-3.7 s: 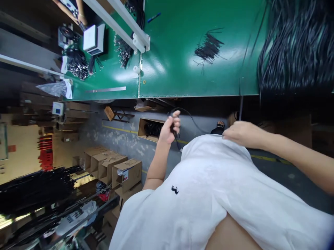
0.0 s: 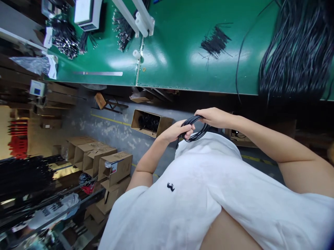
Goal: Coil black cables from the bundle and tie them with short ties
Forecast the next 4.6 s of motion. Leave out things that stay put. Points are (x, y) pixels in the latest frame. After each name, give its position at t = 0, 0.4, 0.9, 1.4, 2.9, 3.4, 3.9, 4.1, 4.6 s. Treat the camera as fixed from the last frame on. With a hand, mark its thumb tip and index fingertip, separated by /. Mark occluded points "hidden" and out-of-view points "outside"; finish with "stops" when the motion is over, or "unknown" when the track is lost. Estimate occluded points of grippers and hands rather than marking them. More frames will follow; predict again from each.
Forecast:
black cable: (195, 128) (178, 131) (150, 150) (141, 104) (141, 61) (145, 66) (183, 83) (189, 90) (165, 65)
left hand: (192, 124)/(192, 127) (176, 119)/(177, 127) (169, 135)/(173, 138) (172, 115)/(175, 123) (173, 90)/(178, 89) (178, 101)/(178, 106) (184, 104)/(180, 109) (196, 100)/(189, 102) (186, 97)/(194, 87)
right hand: (199, 119)/(198, 121) (198, 125)/(192, 121) (180, 129)/(180, 129) (180, 116)/(180, 116) (177, 93)/(179, 97) (177, 103)/(180, 104) (182, 103)/(187, 106) (181, 106)/(187, 105) (189, 91)/(189, 94)

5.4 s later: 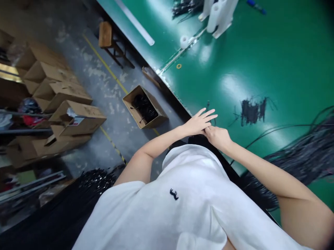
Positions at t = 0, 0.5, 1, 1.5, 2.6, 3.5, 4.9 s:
black cable: (207, 129) (224, 114) (225, 96) (209, 67) stops
black cable: hidden hidden hidden hidden (267, 222) (237, 178) (199, 149)
left hand: (208, 131)/(211, 129) (222, 113)/(222, 118) (216, 87)/(219, 90) (203, 59)/(206, 61) (215, 198)/(213, 196) (181, 134)/(178, 135) (197, 150)/(193, 154)
right hand: (206, 131)/(207, 132) (222, 116)/(220, 120) (220, 104)/(214, 110) (202, 132)/(198, 133) outside unknown

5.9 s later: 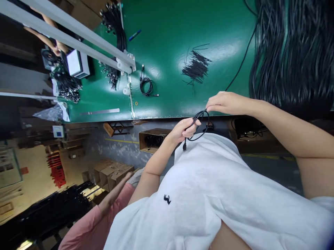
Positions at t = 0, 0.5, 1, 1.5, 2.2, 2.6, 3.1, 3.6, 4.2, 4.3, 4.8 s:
black cable: (198, 125) (195, 129) (149, 133) (172, 138) (168, 148) (155, 140) (168, 140) (172, 133) (183, 135) (183, 135) (158, 132)
left hand: (195, 118)/(199, 124) (188, 120)/(192, 126) (126, 140)/(129, 142) (169, 140)/(174, 141) (151, 144)/(157, 153) (155, 139)/(162, 135) (150, 136)/(157, 135) (178, 136)/(183, 138) (184, 130)/(188, 133) (186, 128)/(189, 132) (129, 127)/(136, 137)

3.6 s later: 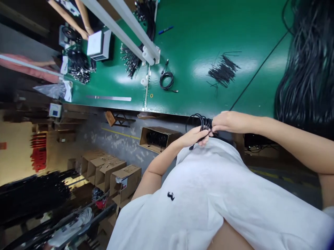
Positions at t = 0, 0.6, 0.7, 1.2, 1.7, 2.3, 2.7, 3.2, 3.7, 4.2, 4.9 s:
black cable: (199, 127) (212, 130) (213, 131) (183, 124) (205, 140) (179, 125) (206, 139) (210, 139) (197, 144) (194, 138) (182, 116)
left hand: (210, 130)/(210, 135) (217, 125)/(219, 130) (220, 124)/(222, 128) (160, 111)/(168, 122) (203, 142)/(207, 145) (166, 118)/(174, 114) (211, 145)/(214, 147) (218, 136)/(212, 140) (197, 142)/(197, 144) (190, 144)/(191, 148) (185, 117)/(189, 123)
right hand: (214, 127)/(217, 130) (227, 118)/(226, 123) (226, 120)/(224, 124) (319, 78)/(326, 85) (216, 124)/(214, 126) (241, 131)/(240, 130) (219, 134)/(219, 135) (213, 130)/(211, 132) (199, 143)/(196, 138) (197, 128)/(197, 127) (232, 72)/(234, 75)

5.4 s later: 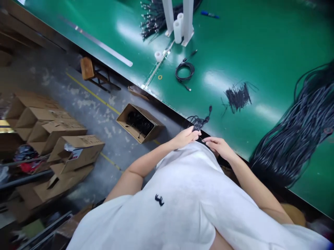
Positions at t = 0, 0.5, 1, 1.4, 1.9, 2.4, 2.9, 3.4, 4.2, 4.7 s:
black cable: (197, 125) (194, 132) (181, 126) (189, 130) (193, 124) (198, 112) (204, 109) (200, 107) (208, 111) (206, 91)
short black tie: (204, 141) (193, 132) hidden hidden hidden hidden hidden hidden hidden hidden
left hand: (200, 130)/(198, 135) (194, 132)/(193, 131) (192, 133)/(190, 136) (196, 138)/(191, 140) (203, 132)/(205, 122) (201, 115)/(201, 113) (200, 120)/(200, 120) (207, 113)/(206, 114) (198, 103)/(200, 108) (195, 86)/(197, 89)
right hand: (206, 141)/(205, 141) (195, 133)/(195, 133) (190, 136)/(189, 134) (193, 139)/(196, 138) (198, 129)/(200, 130) (202, 119)/(201, 120) (201, 120)/(200, 121) (207, 112)/(208, 118) (216, 107)/(218, 106) (213, 81)/(211, 89)

